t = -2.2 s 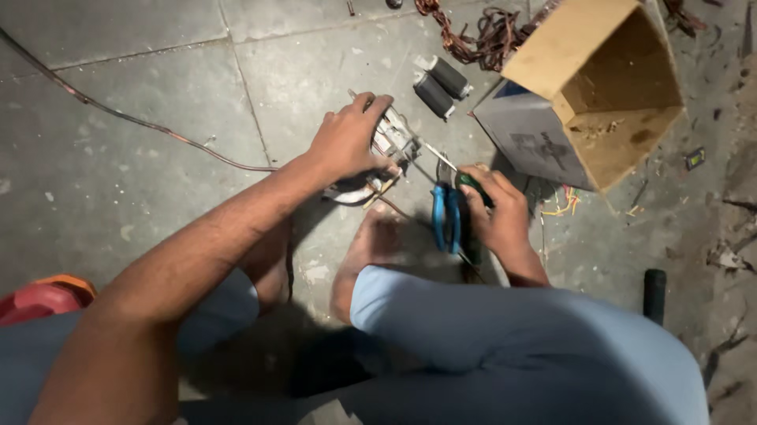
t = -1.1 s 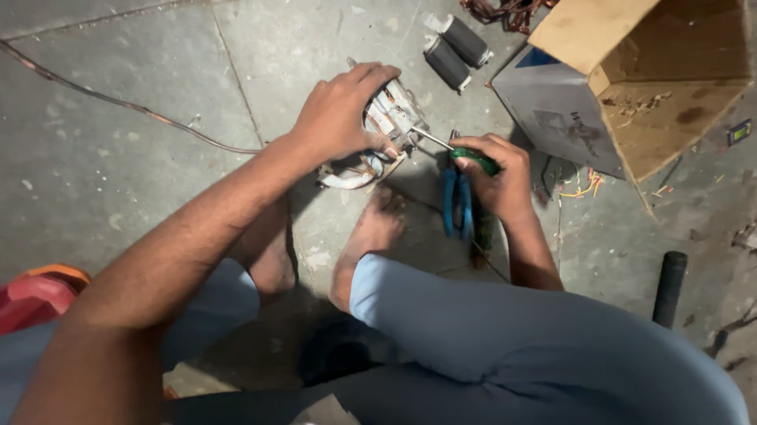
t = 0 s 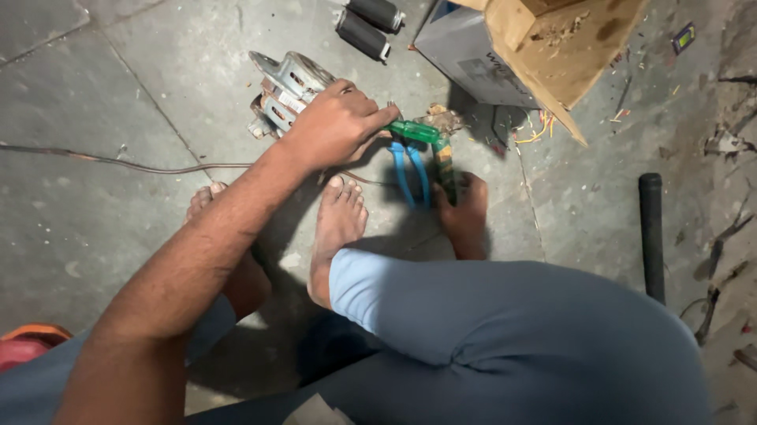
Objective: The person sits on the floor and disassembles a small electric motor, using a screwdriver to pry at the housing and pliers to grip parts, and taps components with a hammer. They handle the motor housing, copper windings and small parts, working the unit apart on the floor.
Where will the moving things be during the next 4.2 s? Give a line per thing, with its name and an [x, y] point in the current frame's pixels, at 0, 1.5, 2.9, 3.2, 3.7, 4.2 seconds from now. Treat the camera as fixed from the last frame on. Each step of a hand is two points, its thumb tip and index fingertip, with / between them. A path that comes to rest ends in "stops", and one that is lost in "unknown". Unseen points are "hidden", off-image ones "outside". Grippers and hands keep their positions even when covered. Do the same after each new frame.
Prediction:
small metal electric motor: [296, 97] [296, 97] [296, 97] [296, 97] [296, 97] [282, 79]
green-handled screwdriver: [400, 128] [406, 197] [356, 99] [355, 102] [358, 78] [326, 64]
hammer with green and yellow taped handle: [445, 159] [511, 188] [466, 125] [456, 111] [455, 112] [500, 116]
left hand: [377, 134]/[392, 113] [376, 151]/[386, 128] [359, 91]/[357, 65] [362, 90]/[360, 67] [370, 90]/[368, 48] [296, 106]/[275, 28]
right hand: [438, 185]/[459, 174] [503, 226]/[495, 233] [454, 144]/[441, 157] [449, 137]/[439, 151] [445, 134]/[436, 151] [488, 131]/[472, 143]

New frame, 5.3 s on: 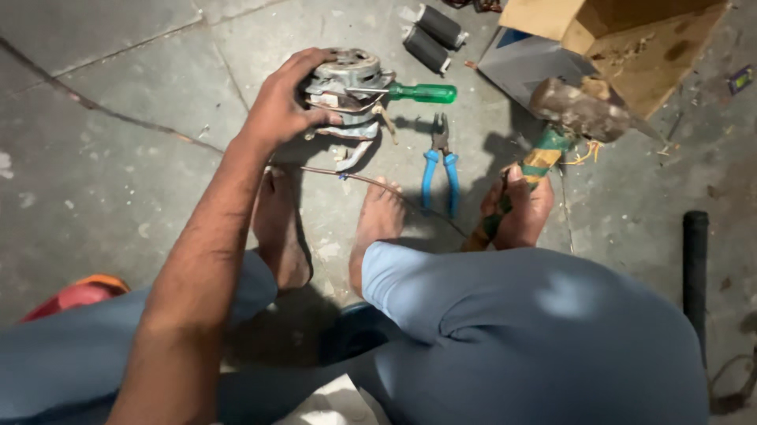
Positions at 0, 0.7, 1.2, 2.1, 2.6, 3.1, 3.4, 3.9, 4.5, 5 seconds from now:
small metal electric motor: [344, 91] [341, 96] [333, 99] [319, 103] [312, 103] [308, 106] [310, 107] [306, 106] [314, 110] [317, 101]
hammer with green and yellow taped handle: [544, 153] [467, 160] [490, 149] [566, 164] [534, 169] [471, 171] [432, 157] [489, 178] [485, 194] [485, 194]
blue-handled pliers: [440, 163] [440, 163] [440, 163] [440, 163] [440, 163] [440, 163] [440, 163] [440, 163] [412, 169] [427, 170]
left hand: [335, 122]/[327, 59] [330, 122]/[318, 61] [320, 127]/[312, 69] [309, 131]/[300, 75] [304, 134]/[297, 77] [300, 132]/[291, 77] [301, 130]/[293, 75] [296, 131]/[291, 76] [320, 131]/[311, 76] [331, 109]/[314, 62]
right hand: [514, 170]/[507, 177] [447, 181]/[444, 187] [467, 168]/[463, 178] [522, 179]/[514, 178] [500, 187]/[493, 188] [450, 196]/[452, 197] [416, 177]/[416, 185] [471, 201]/[475, 215] [401, 187]/[433, 172] [416, 182]/[423, 184]

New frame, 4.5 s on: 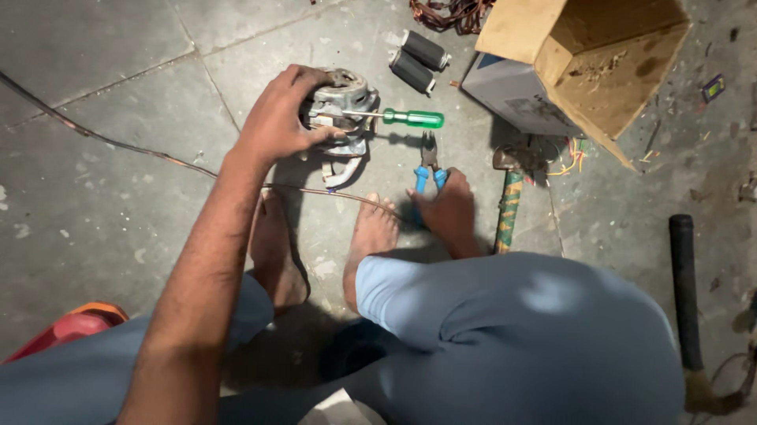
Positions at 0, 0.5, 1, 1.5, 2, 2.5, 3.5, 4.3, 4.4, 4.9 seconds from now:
small metal electric motor: [338, 110] [340, 102] [348, 117] [343, 132] [350, 131] [356, 126] [350, 121] [344, 117] [344, 115] [336, 118]
green-handled screwdriver: [394, 117] [394, 117] [410, 67] [405, 91] [433, 97] [426, 94] [407, 88] [397, 79] [397, 78] [387, 79]
blue-handled pliers: [428, 175] [442, 175] [474, 146] [525, 149] [450, 144] [562, 164] [479, 132] [541, 107] [550, 126] [421, 122]
white and blue cardboard box: [574, 71] [574, 71] [574, 71] [600, 81] [658, 104] stops
left hand: [338, 135]/[327, 79] [347, 114]/[329, 65] [382, 95]/[373, 86] [373, 105]/[375, 94] [389, 113]/[389, 93] [392, 110]/[384, 82] [384, 102]/[370, 46] [377, 90]/[362, 37] [378, 91]/[364, 40] [371, 90]/[353, 43]
right hand: [416, 194]/[449, 178] [430, 189]/[437, 191] [463, 174]/[460, 152] [474, 159]/[482, 154] [449, 176]/[453, 160] [502, 161]/[509, 156] [450, 160]/[461, 140] [492, 133]/[504, 115] [484, 132]/[499, 115] [420, 159]/[427, 139]

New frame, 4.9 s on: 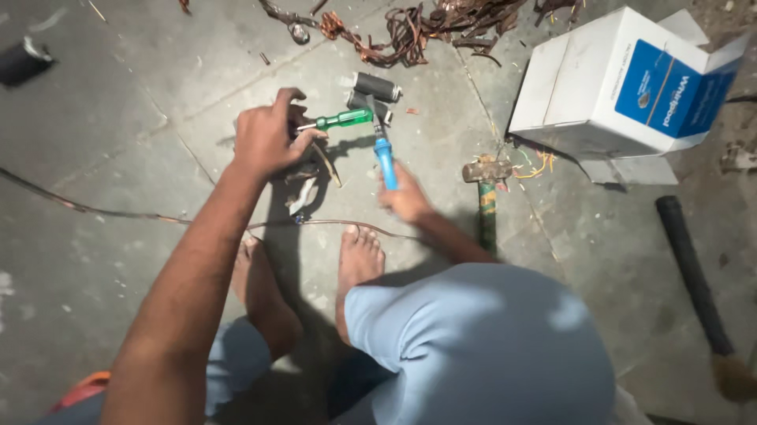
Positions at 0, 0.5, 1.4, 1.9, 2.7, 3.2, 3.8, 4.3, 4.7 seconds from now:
small metal electric motor: [298, 163] [300, 157] [296, 159] [295, 159] [289, 161] [289, 157] [273, 134] [279, 133] [284, 131]
green-handled screwdriver: [329, 122] [331, 119] [340, 114] [337, 115] [336, 120] [332, 117] [330, 111] [322, 113] [310, 113]
blue-handled pliers: [383, 151] [436, 114] [470, 109] [499, 119] [456, 122] [439, 140] [409, 169] [368, 183] [368, 183]
left hand: [327, 131]/[300, 93] [324, 131]/[298, 98] [332, 128]/[304, 95] [335, 128]/[307, 97] [338, 130]/[310, 95] [330, 140]/[295, 59] [282, 152]/[239, 106] [292, 156]/[246, 110] [299, 148]/[270, 105]
right hand: [392, 185]/[395, 165] [420, 148]/[423, 136] [438, 140]/[446, 131] [437, 129]/[448, 124] [429, 144]/[434, 129] [424, 173]/[431, 156] [413, 200]/[444, 182] [351, 132]/[365, 110] [321, 152]/[346, 125]

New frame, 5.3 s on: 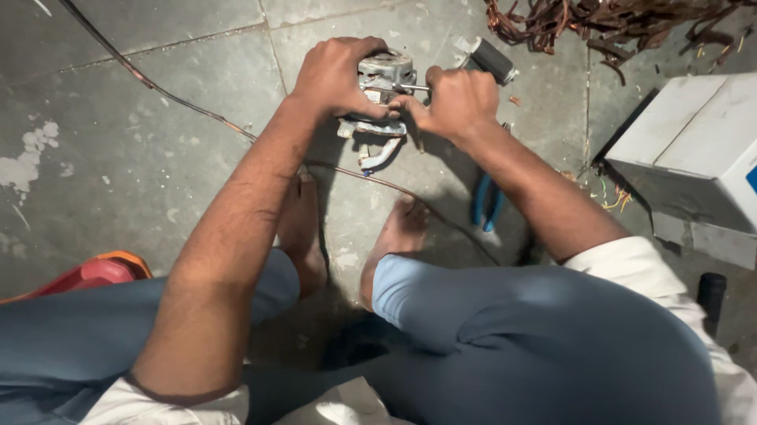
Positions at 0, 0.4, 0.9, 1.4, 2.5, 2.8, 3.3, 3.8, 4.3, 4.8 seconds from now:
small metal electric motor: [382, 89] [385, 89] [390, 95] [397, 100] [383, 100] [397, 107] [425, 125] [417, 124] [383, 111] [386, 107]
green-handled screwdriver: [427, 89] [438, 85] [442, 102] [449, 109] [448, 102] stops
blue-handled pliers: [487, 195] [487, 195] [487, 195] [487, 195] [492, 167] [462, 174] [522, 192] [539, 184] [523, 194] [488, 193]
left hand: [389, 112]/[382, 52] [393, 107]/[389, 51] [394, 119]/[402, 68] [399, 127]/[409, 76] [361, 126]/[361, 63] [372, 129]/[377, 68] [411, 149]/[427, 99] [403, 149]/[410, 99] [364, 134]/[366, 76] [351, 119]/[371, 66]
right hand: [397, 104]/[437, 91] [431, 99]/[444, 73] [455, 116]/[462, 108] [463, 127]/[468, 118] [478, 188]/[494, 184] [456, 200]/[480, 172] [484, 207]/[511, 195] [492, 200]/[509, 193] [498, 212]/[517, 209] [602, 96]/[643, 67]

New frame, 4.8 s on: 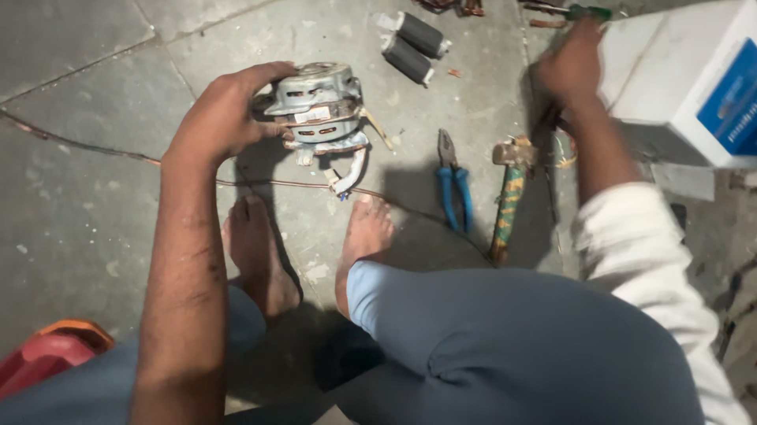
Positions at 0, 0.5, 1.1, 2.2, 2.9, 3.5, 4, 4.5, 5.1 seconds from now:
small metal electric motor: [319, 109] [306, 93] [310, 106] [318, 108] [320, 112] [320, 117] [320, 118] [322, 118] [328, 120]
green-handled screwdriver: [575, 12] [561, 33] [483, 119] stops
blue-handled pliers: [453, 181] [453, 181] [437, 175] [369, 107] [364, 132] [343, 134] [360, 146] [384, 124] [395, 118]
left hand: [283, 130]/[290, 66] [274, 117]/[280, 39] [301, 130]/[299, 64] [310, 132]/[318, 72] [320, 146]/[320, 71] [319, 152]/[322, 78] [323, 152]/[317, 76] [327, 149]/[314, 74] [335, 151]/[316, 75]
right hand: [549, 49]/[585, 9] [561, 51]/[586, 32] [428, 203]/[461, 181] [443, 110]/[428, 102] [436, 139]/[424, 132] [431, 140]/[438, 128] [432, 145]/[444, 107] [448, 128]/[444, 68] [465, 130]/[440, 54]

